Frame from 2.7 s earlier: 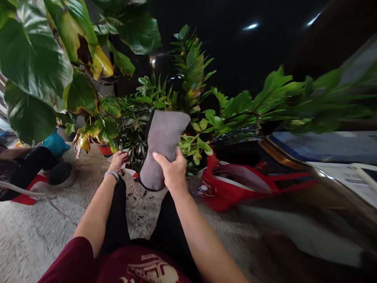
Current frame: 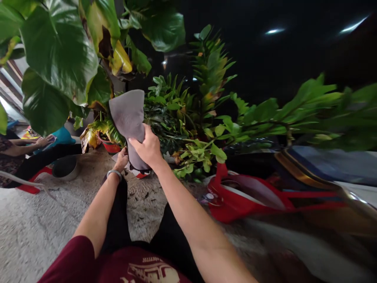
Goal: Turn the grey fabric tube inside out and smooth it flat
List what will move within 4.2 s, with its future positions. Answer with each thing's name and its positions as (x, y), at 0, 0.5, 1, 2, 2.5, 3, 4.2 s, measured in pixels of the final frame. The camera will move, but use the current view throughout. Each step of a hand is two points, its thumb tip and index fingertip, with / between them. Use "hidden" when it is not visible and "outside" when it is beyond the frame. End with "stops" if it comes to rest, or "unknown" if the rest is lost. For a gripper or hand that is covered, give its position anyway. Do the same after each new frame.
grey cloth with black edging: (133, 128) (144, 136) (151, 158) (162, 196) (161, 194) (153, 197) (163, 176)
right hand: (132, 140)/(137, 126) (141, 145)/(146, 129) (147, 159)/(150, 145) (161, 179)/(163, 173) (163, 184)/(165, 178) (153, 183)/(155, 181) (156, 179)/(161, 175)

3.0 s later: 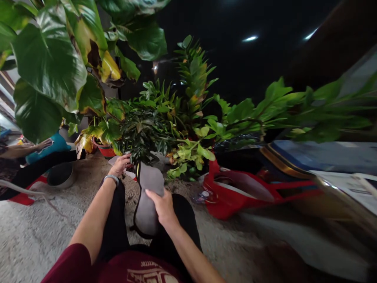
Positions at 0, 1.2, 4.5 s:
grey cloth with black edging: (148, 198) (156, 176) hidden
left hand: (132, 161)/(134, 157) (132, 161)/(135, 157) (123, 152)/(124, 153)
right hand: (148, 184)/(150, 182) (150, 180)/(155, 176) unknown

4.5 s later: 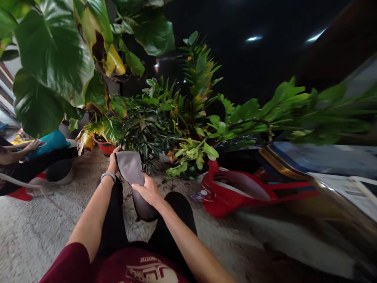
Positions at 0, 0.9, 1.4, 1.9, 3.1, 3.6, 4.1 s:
grey cloth with black edging: hidden (157, 161) (154, 151) (147, 141) (129, 135) (138, 136) (158, 158)
left hand: (124, 149)/(125, 151) (130, 150)/(128, 152) stops

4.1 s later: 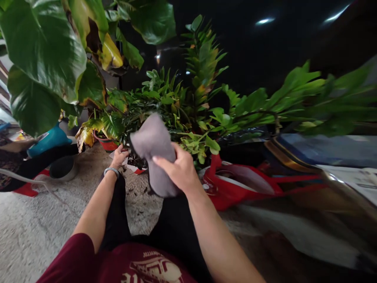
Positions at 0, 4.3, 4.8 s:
grey cloth with black edging: (157, 154) (135, 178) (139, 181)
left hand: (131, 153)/(128, 148) (122, 146)/(126, 150) (128, 149)/(126, 143)
right hand: (153, 156)/(156, 147) (127, 173)/(129, 163) (132, 174)/(134, 165)

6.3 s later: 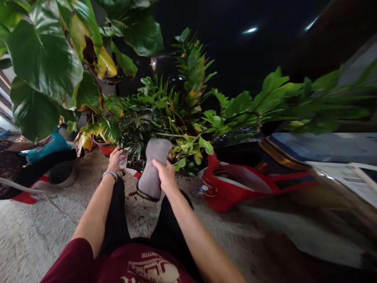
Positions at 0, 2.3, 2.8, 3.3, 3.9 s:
grey cloth with black edging: hidden (136, 178) (137, 173) (148, 169) (143, 182)

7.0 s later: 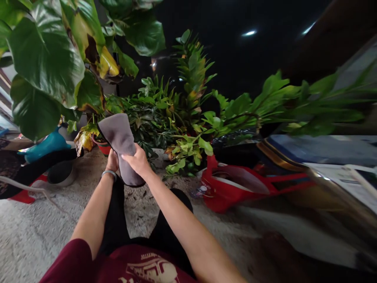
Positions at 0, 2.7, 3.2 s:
right hand: (124, 156)/(126, 149) (119, 155)/(121, 142) (120, 158)/(121, 149)

